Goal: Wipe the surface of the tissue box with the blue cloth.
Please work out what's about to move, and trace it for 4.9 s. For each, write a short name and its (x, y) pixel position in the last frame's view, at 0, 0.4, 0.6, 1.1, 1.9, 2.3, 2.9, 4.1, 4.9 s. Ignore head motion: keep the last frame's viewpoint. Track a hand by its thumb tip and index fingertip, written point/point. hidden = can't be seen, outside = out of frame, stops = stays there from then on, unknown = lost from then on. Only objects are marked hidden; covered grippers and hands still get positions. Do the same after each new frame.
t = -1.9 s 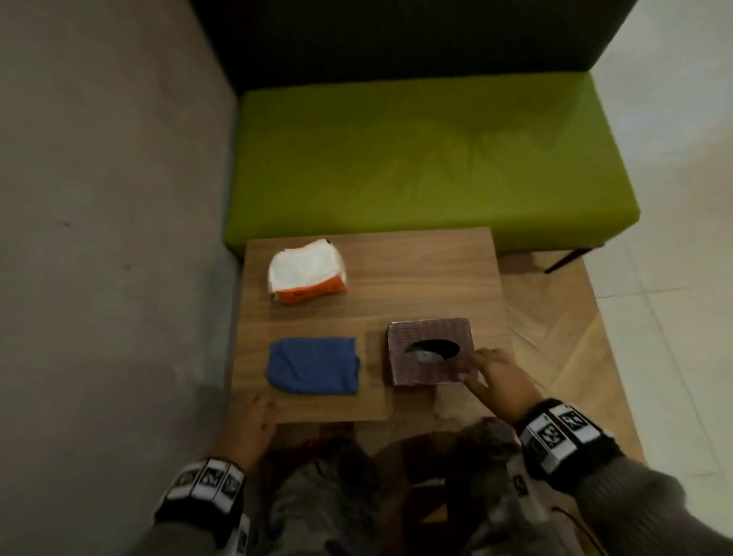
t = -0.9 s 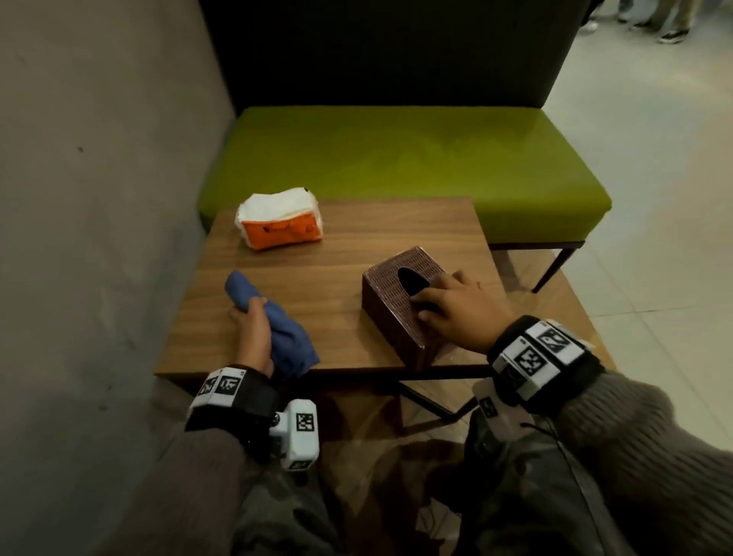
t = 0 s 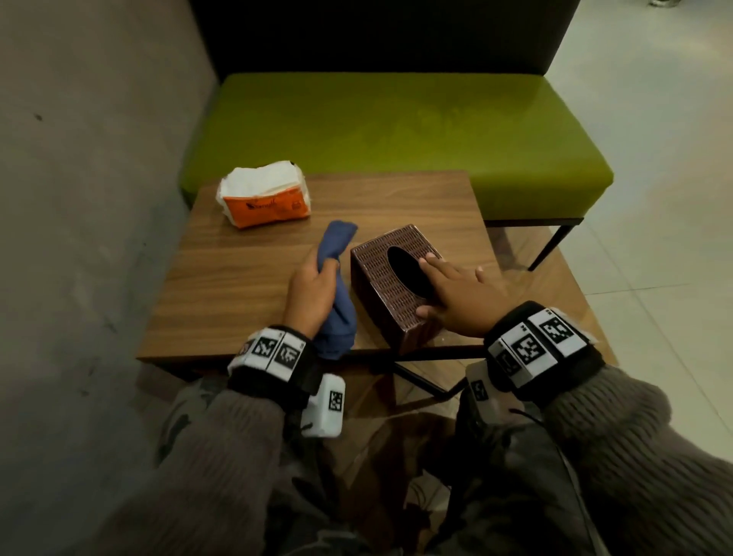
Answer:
blue cloth: (340, 292) (352, 333) (366, 316) (364, 289) (369, 303) (382, 325) (390, 338) (354, 324) (355, 329)
left hand: (333, 258)/(340, 255) (343, 293)/(359, 293) (365, 281)/(373, 280) (370, 255)/(364, 253) (366, 303)/(373, 280) (370, 334)/(387, 310) (376, 349)/(392, 317) (351, 312)/(347, 299) (357, 317)/(354, 303)
right hand: (416, 306)/(420, 254) (411, 310)/(421, 259) (410, 310)/(421, 260) (409, 311)/(420, 261) (408, 313)/(419, 263) (412, 315)/(415, 265) (410, 309)/(420, 265) (395, 313)/(401, 290) (389, 312)/(401, 291)

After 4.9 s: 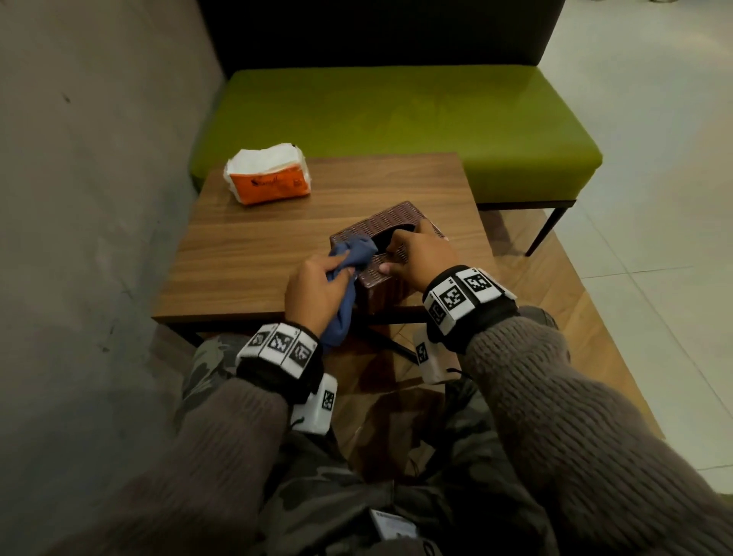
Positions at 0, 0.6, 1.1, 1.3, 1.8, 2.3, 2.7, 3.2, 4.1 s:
blue cloth: (348, 281) (361, 287) (344, 274) (347, 269) (382, 296) (360, 292) (355, 289) (387, 316) (357, 265)
brown woven tissue box: (384, 252) (382, 248) (400, 269) (396, 271) (396, 269) (391, 271) (387, 272) (385, 264) (392, 267)
left hand: (350, 270)/(348, 260) (362, 286)/(362, 268) (345, 272)/(351, 262) (351, 266)/(347, 257) (381, 287)/(377, 276) (366, 287)/(367, 275) (360, 282)/(359, 269) (387, 319)/(394, 300) (358, 259)/(356, 249)
right hand: (380, 267)/(391, 249) (389, 263)/(392, 247) (408, 277)/(394, 257) (397, 277)/(389, 255) (408, 279)/(395, 265) (399, 287)/(384, 269) (393, 280)/(383, 266) (391, 268)/(378, 250) (387, 277)/(381, 256)

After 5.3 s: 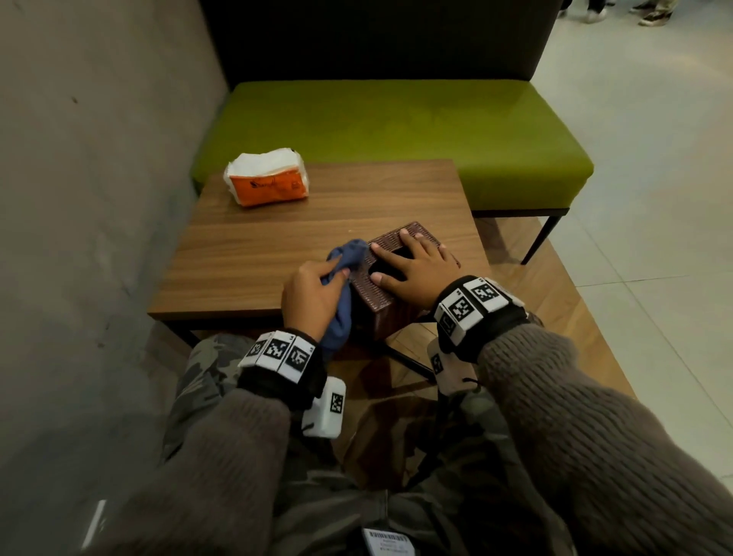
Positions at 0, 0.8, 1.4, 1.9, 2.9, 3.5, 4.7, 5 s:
blue cloth: (344, 287) (381, 302) (363, 278) (370, 273) (387, 285) (367, 278) (329, 259) (323, 256)
brown woven tissue box: (395, 275) (391, 266) (398, 276) (375, 250) (365, 248) (362, 253) (361, 265) (363, 266)
left hand: (344, 271)/(342, 269) (373, 328)/(380, 302) (352, 284)/(364, 275) (370, 280)/(367, 268) (379, 298)/(396, 283) (346, 285)/(368, 278) (314, 275)/(328, 254) (309, 267)/(325, 248)
right hand: (373, 274)/(373, 242) (376, 274)/(373, 242) (388, 288)/(383, 238) (364, 308)/(411, 243) (372, 304)/(419, 241) (370, 299)/(409, 240) (374, 302)/(405, 238) (382, 301)/(404, 234)

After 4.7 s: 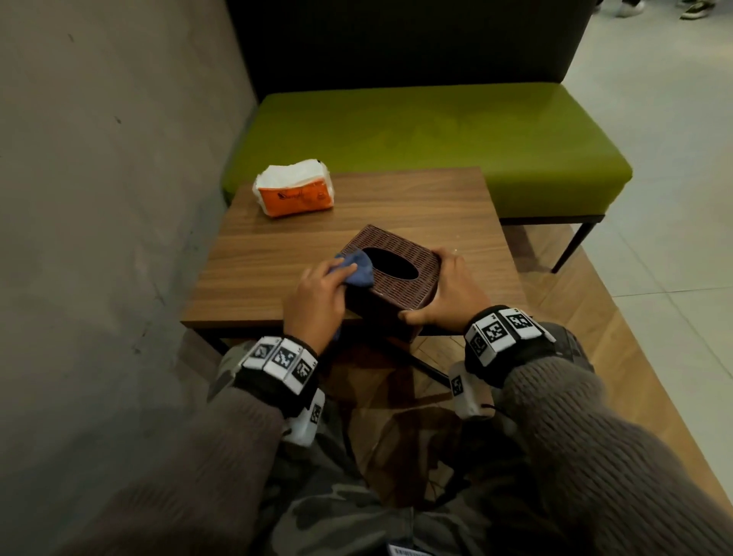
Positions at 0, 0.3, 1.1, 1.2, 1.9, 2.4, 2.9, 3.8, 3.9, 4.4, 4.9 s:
blue cloth: (355, 272) (349, 269) (367, 285) (375, 292) (367, 303) (354, 290) (379, 302) (392, 295) (371, 268) (349, 271) (351, 294)
brown woven tissue box: (387, 277) (389, 278) (389, 265) (390, 263) (386, 282) (390, 285) (397, 270) (388, 271) (390, 274) (389, 276) (394, 272)
left hand: (340, 288)/(354, 267) (335, 280)/(351, 261) (358, 290)/(375, 271) (366, 295)/(382, 280) (345, 313)/(369, 292) (346, 299)/(362, 278) (380, 293)/(383, 281) (376, 300)/(397, 287) (358, 274)/(373, 260) (342, 271)/(357, 252) (344, 295)/(367, 275)
right hand: (400, 316)/(432, 251) (408, 315)/(430, 247) (417, 251)/(438, 236) (416, 247)/(437, 235) (398, 264)/(422, 239) (399, 268)/(418, 237) (390, 320)/(427, 264) (391, 325)/(422, 257) (388, 322)/(420, 256) (393, 323)/(418, 254) (399, 309)/(404, 240)

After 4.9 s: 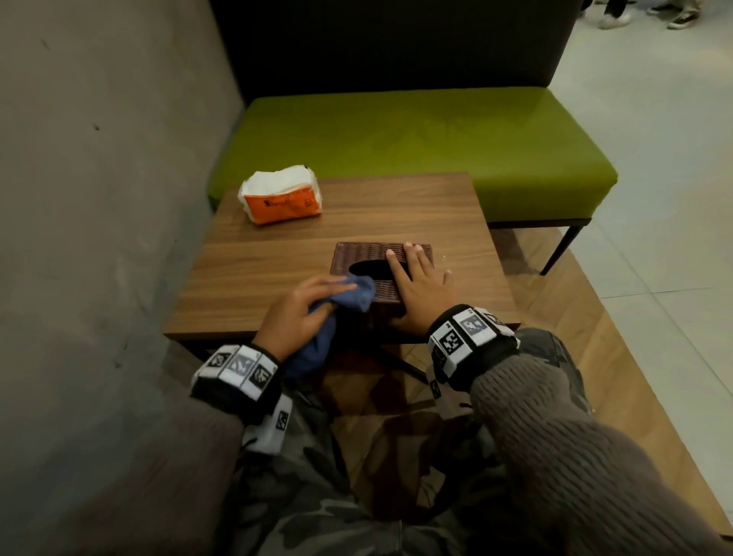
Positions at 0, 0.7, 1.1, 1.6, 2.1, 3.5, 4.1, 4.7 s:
blue cloth: (338, 305) (324, 270) (327, 256) (356, 241) (388, 243) (355, 291) (363, 312) (369, 310)
brown woven tissue box: (381, 281) (367, 282) (369, 282) (375, 277) (375, 279) (376, 296) (382, 281) (367, 285)
left hand: (330, 306)/(353, 286) (320, 272)/(334, 256) (325, 256)/(324, 250) (356, 243)/(348, 235) (390, 256)/(394, 239) (365, 291)/(356, 294) (387, 290)/(370, 297) (395, 289)/(375, 293)
right hand: (387, 319)/(391, 249) (392, 315)/(398, 242) (384, 315)/(402, 242) (376, 318)/(410, 241) (382, 320)/(427, 235) (412, 307)/(394, 243) (374, 333)/(406, 260) (395, 332)/(398, 258)

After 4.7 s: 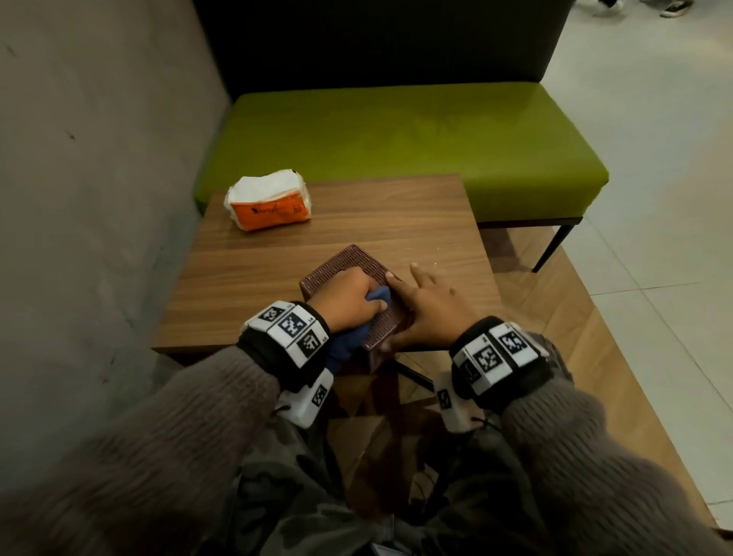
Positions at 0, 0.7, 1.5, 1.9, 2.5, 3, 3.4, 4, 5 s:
blue cloth: (360, 326) (378, 305) (362, 298) (306, 272) (321, 309) (316, 314) (343, 299) (327, 314) (335, 273)
brown woven tissue box: (357, 298) (360, 303) (369, 299) (359, 299) (360, 295) (365, 296) (382, 275) (341, 300) (369, 307)
left hand: (385, 303)/(365, 309) (389, 307)/(394, 297) (361, 306)/(362, 302) (312, 259)/(309, 256) (314, 318)/(328, 290) (309, 295)/(308, 293) (363, 291)/(341, 272) (356, 341)/(325, 225) (346, 290)/(342, 254)
right hand: (386, 346)/(389, 270) (386, 354)/(384, 270) (380, 290)/(377, 263) (380, 286)/(382, 256) (351, 306)/(395, 242) (350, 345)/(406, 273) (358, 325)/(441, 275) (362, 355)/(442, 243) (366, 359)/(414, 286)

